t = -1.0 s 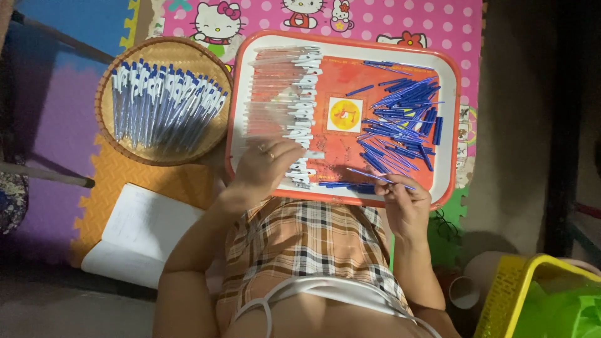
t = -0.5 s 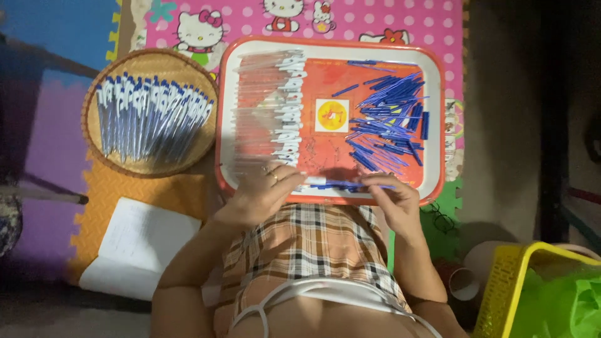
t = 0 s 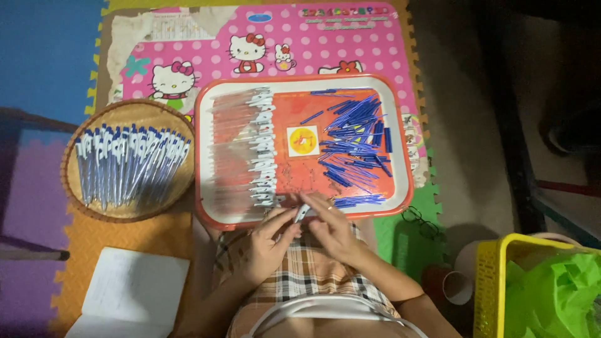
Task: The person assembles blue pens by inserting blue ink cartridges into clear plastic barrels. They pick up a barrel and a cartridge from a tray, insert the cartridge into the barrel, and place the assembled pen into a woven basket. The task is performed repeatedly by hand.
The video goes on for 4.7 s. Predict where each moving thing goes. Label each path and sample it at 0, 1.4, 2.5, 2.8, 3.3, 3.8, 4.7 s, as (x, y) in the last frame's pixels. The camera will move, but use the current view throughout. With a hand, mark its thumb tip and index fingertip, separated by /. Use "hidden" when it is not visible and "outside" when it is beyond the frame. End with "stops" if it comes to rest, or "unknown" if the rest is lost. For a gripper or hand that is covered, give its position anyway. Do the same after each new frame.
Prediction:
clear pen barrel with white clip: (297, 220) (310, 287) (322, 300) (325, 291) (276, 230) (304, 225) (313, 226)
blue pen plunger tube: hidden hidden hidden hidden hidden (373, 192) (351, 207)
left hand: (295, 226)/(300, 210) (313, 284)/(322, 286) (320, 295)/(330, 295) (321, 285)/(330, 284) (288, 243)/(287, 228) (303, 231)/(312, 223) (318, 226)/(319, 215)
right hand: (312, 220)/(301, 196) (302, 255)/(294, 234) (309, 266)/(296, 230) (308, 253)/(300, 227) (385, 173)/(389, 165) (368, 200)/(368, 187) (358, 206)/(356, 201)

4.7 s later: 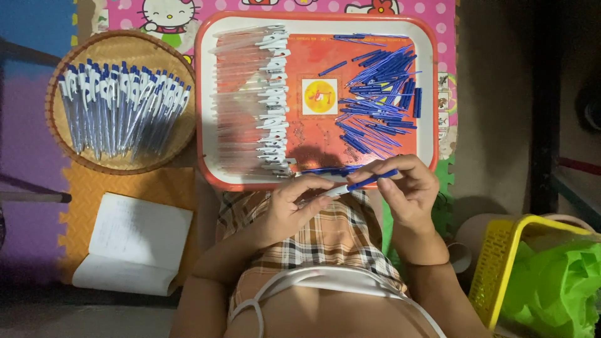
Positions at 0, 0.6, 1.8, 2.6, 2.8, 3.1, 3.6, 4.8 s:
clear pen barrel with white clip: (325, 195) (329, 188) (345, 184) (346, 187) (346, 187) (345, 186) (340, 174) hidden
blue pen plunger tube: (372, 179) (352, 177) (369, 160) (370, 164) (370, 163) (366, 165) (352, 159) hidden
left hand: (330, 196)/(333, 184) (333, 189)/(335, 180) (339, 206)/(353, 177) (342, 209)/(357, 178) (343, 207)/(357, 178) (342, 206)/(355, 177) (339, 192)/(343, 169) (159, 129)/(160, 121)
right hand: (381, 180)/(379, 173) (352, 177)/(347, 176) (367, 170)/(362, 145) (375, 160)/(369, 158) (375, 160)/(372, 158) (372, 170)/(360, 160) (322, 185)/(323, 158) (381, 155)/(391, 126)

